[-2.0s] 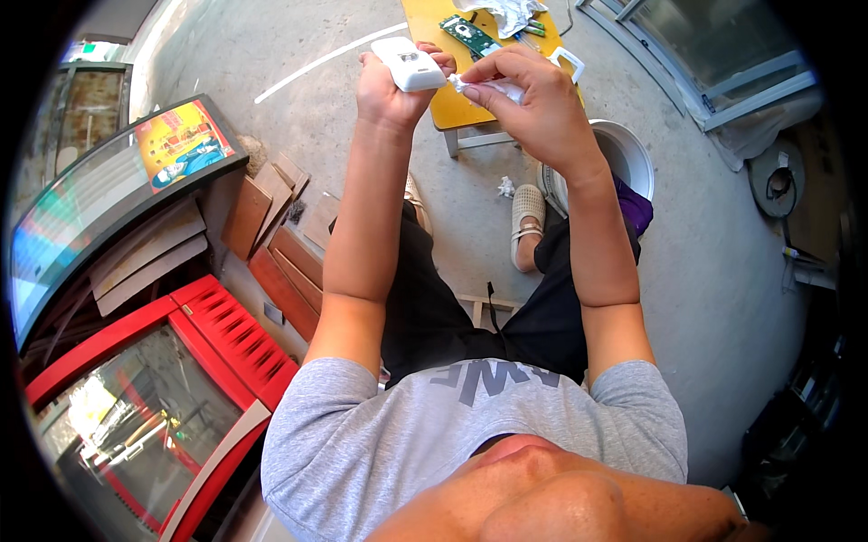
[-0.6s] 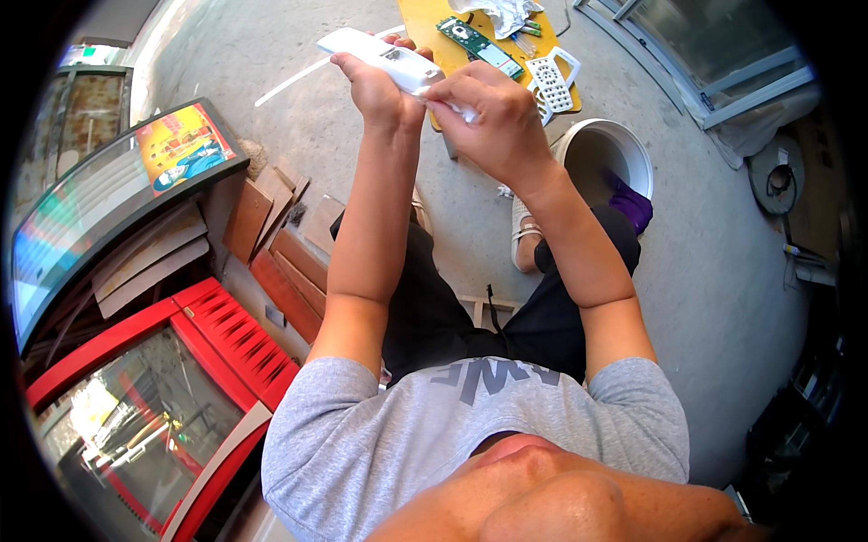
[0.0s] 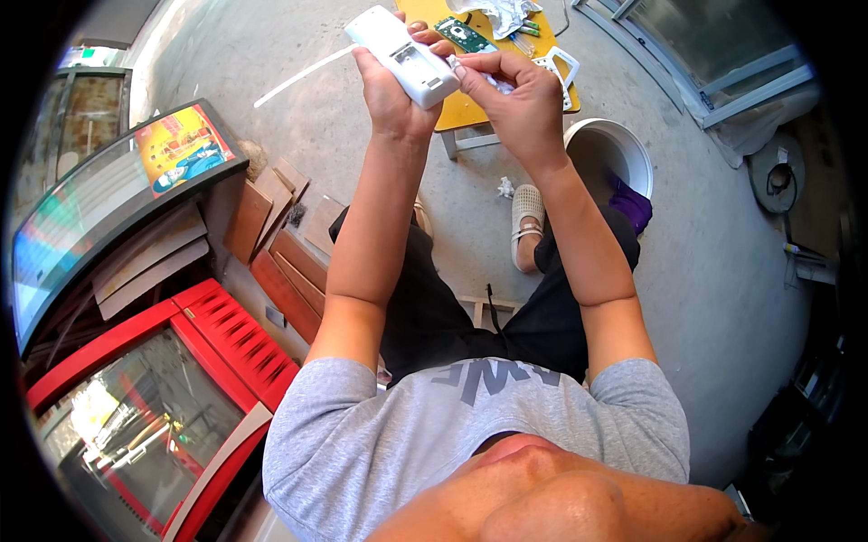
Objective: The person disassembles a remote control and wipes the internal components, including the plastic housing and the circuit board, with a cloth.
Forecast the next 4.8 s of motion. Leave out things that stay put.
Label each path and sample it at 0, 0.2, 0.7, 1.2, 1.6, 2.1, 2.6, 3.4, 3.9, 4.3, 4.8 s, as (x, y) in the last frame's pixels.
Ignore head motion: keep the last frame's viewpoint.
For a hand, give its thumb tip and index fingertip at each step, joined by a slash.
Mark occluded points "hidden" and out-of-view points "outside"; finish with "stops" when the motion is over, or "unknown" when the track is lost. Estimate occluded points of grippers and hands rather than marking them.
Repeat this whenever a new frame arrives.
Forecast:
white plastic remote housing: (401, 54) (393, 55) (405, 59) (410, 61) (420, 47) (422, 47) (490, 92) (490, 92) (451, 75) (451, 74) (468, 80)
small crumpled white wipe: (481, 77) (460, 68) (457, 70) (463, 81) (482, 61) (458, 96) (521, 34) (583, 29) (583, 46) (567, 38) (608, 40)
left hand: (349, 47)/(400, 18) (346, 47)/(391, 17) (385, 39)/(399, 31) (403, 42)/(410, 34) (384, 31)/(435, 8) (389, 32)/(432, 25) (465, 52)/(495, 62) (465, 52)/(491, 67) (426, 37)/(492, 52) (419, 34)/(497, 50) (442, 41)/(515, 56)
right hand: (459, 75)/(463, 67) (457, 71)/(456, 63) (457, 67)/(456, 64) (442, 72)/(446, 64) (485, 51)/(484, 48) (472, 93)/(469, 83) (528, 30)/(531, 25) (564, 30)/(569, 25) (592, 28)/(588, 19) (572, 35)/(570, 6) (613, 31)/(617, 14)

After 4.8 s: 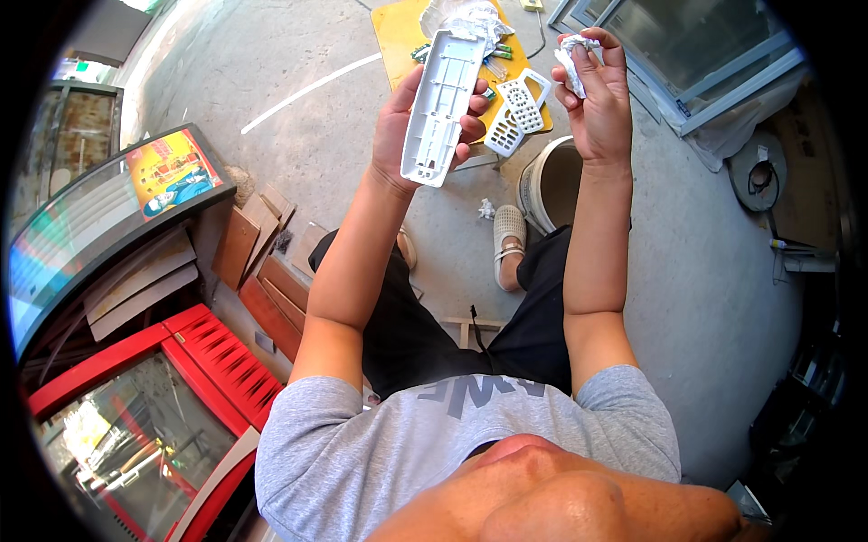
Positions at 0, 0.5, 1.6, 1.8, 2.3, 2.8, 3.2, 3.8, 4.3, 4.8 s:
white plastic remote housing: (442, 107) (451, 110) (480, 130) (485, 127) (478, 120) (477, 122) (466, 118) (456, 111) (488, 111) (440, 96)
small crumpled white wipe: (575, 60) (552, 51) (528, 73) (533, 66) (532, 47) (531, 57) (537, 47) (498, 85) (606, 49) (557, 41)
left hand: (417, 70)/(486, 83) (425, 72)/(496, 91) (472, 93)/(506, 119) (481, 93)/(509, 116) (462, 80)/(503, 101) (464, 86)/(503, 108) (443, 74)/(505, 98) (431, 73)/(478, 90) (488, 129)/(478, 87) (413, 67)/(473, 65)
right hand: (580, 50)/(584, 34) (547, 54)/(556, 37) (517, 76)/(520, 64) (516, 66)/(522, 60) (532, 47)/(530, 39) (513, 61)/(520, 48) (528, 53)/(532, 41) (488, 91)/(494, 75) (600, 44)/(600, 30) (565, 49)/(562, 33)

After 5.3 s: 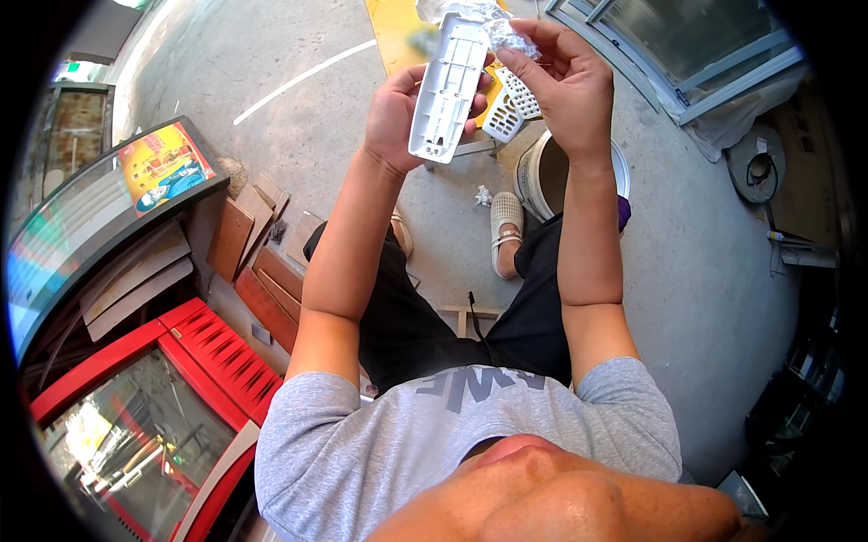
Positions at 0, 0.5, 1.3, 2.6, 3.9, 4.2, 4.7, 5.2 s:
white plastic remote housing: (449, 88) (473, 102) (461, 84) (429, 72) (362, 54) (261, 86) (377, 80) (348, 130)
small crumpled white wipe: (513, 41) (511, 54) (497, 53) (485, 76) (408, 113) (434, 170) (461, 141) hidden
left hand: (426, 65)/(484, 61) (454, 68)/(498, 80) (432, 57)/(481, 64) (396, 56)/(441, 41) (322, 47)/(369, 34) (218, 96)/(279, 49) (319, 77)/(345, 71) (266, 85)/(318, 36)
right hand: (506, 51)/(513, 31) (499, 56)/(507, 44) (489, 59)/(492, 48) (474, 89)/(474, 72) (411, 130)/(402, 112) (391, 178)/(404, 180) (422, 134)/(433, 114) (417, 163)/(405, 155)

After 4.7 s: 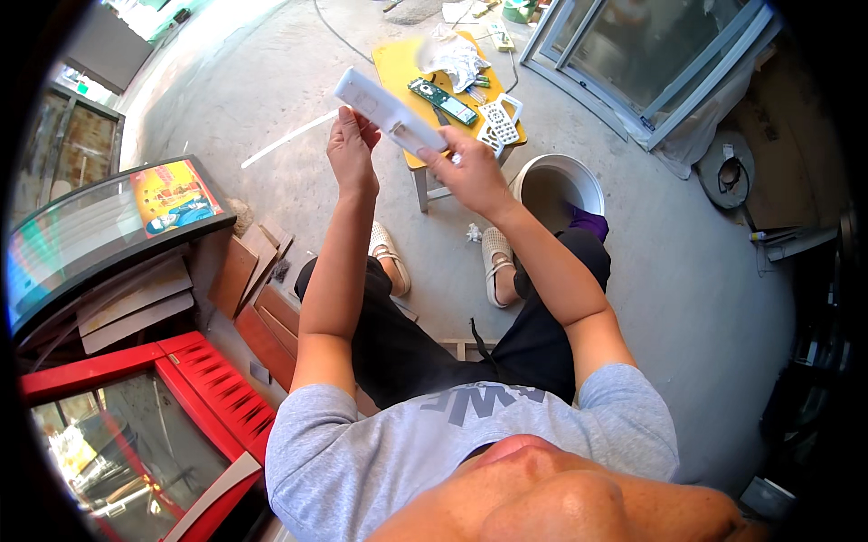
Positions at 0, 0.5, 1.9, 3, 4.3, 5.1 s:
white plastic remote housing: (389, 114) (371, 145) (414, 143) (556, 157) (600, 233) (483, 156)
left hand: (341, 110)/(361, 109) (298, 112)/(345, 75) (339, 109)/(403, 79) (346, 237)/(334, 214) (322, 253)/(337, 221) (297, 239)/(315, 216)
right hand: (426, 153)/(433, 140) (424, 170)/(413, 168) (473, 173)/(470, 166) (544, 199)/(506, 195) (610, 252)/(595, 233) (520, 189)/(504, 194)

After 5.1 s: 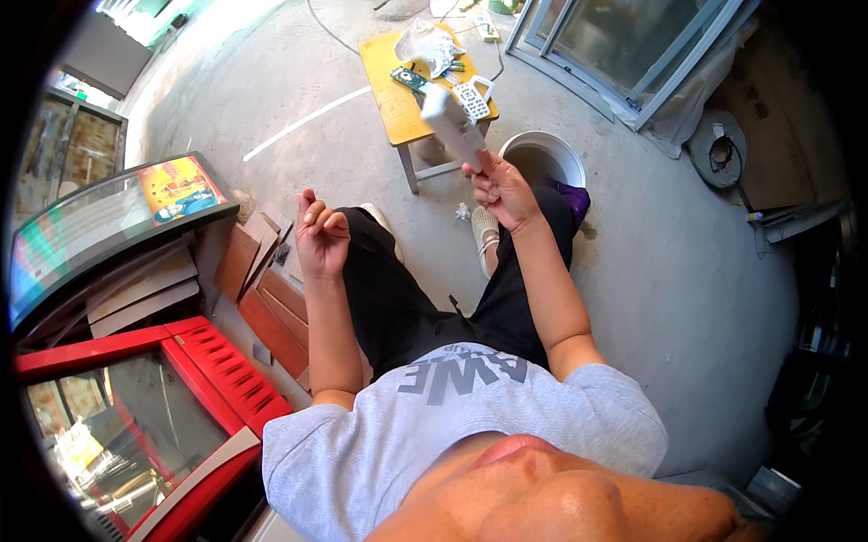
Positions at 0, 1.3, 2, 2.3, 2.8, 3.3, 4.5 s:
white plastic remote housing: (453, 127) (421, 21) (414, 29) stops
green circuit board with LCD: (414, 81) (414, 81) (414, 81) (414, 81) (414, 81) (416, 81) (416, 60)
left hand: (294, 203)/(309, 183) (362, 63)/(364, 58) (316, 54)/(337, 64) (318, 65)/(303, 71) (340, 78)/(316, 67) (347, 69)/(330, 67) (372, 57)/(384, 56)
right hand: (487, 154)/(474, 159) (469, 55)/(477, 61) (489, 55)/(492, 63) (494, 49)/(497, 54) (432, 89)/(440, 76) (422, 96)/(434, 81) (439, 56)/(409, 64)

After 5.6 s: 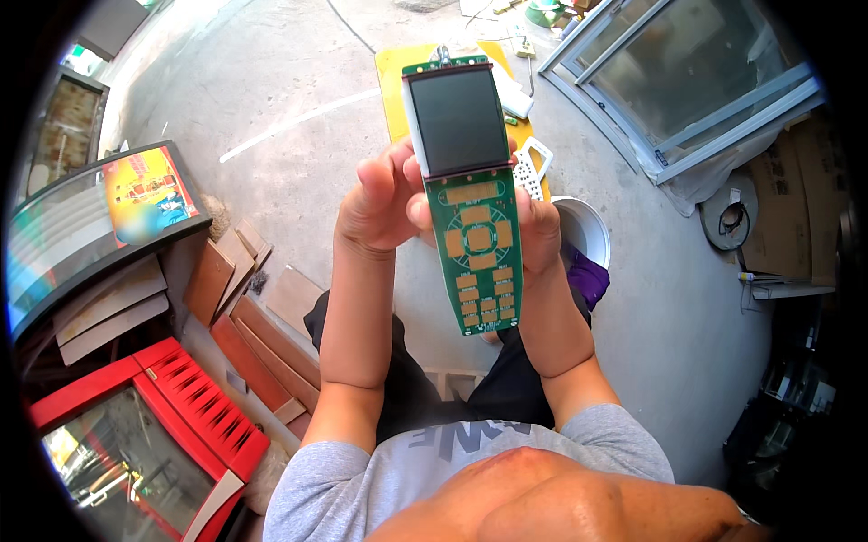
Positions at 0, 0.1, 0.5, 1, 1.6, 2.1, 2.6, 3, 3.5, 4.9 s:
small crumpled white wipe: hidden hidden hidden (473, 235) (469, 229) (506, 341) (484, 352) (463, 318) (507, 276) (396, 130)
green circuit board with LCD: (468, 194) (465, 192) (459, 167) (469, 164) (408, 158) (415, 298) (405, 331) (388, 319) (336, 245) (298, 103)
left hand: (326, 166)/(474, 111) (351, 163)/(481, 114) (402, 123)/(468, 101) (416, 136)/(462, 103) (344, 126)/(420, 94) (374, 272)/(446, 246) (359, 316)/(437, 289) (338, 308)/(408, 265) (274, 238)/(333, 185) (236, 105)/(275, 67)
right hand: (516, 184)/(432, 177) (515, 182)/(427, 177) (495, 147)/(437, 144) (495, 133)/(438, 144) (477, 208)/(469, 201) (503, 334)/(490, 342) (493, 328)/(480, 348) (477, 319)/(463, 304) (505, 281)/(503, 262) (402, 133)/(403, 127)

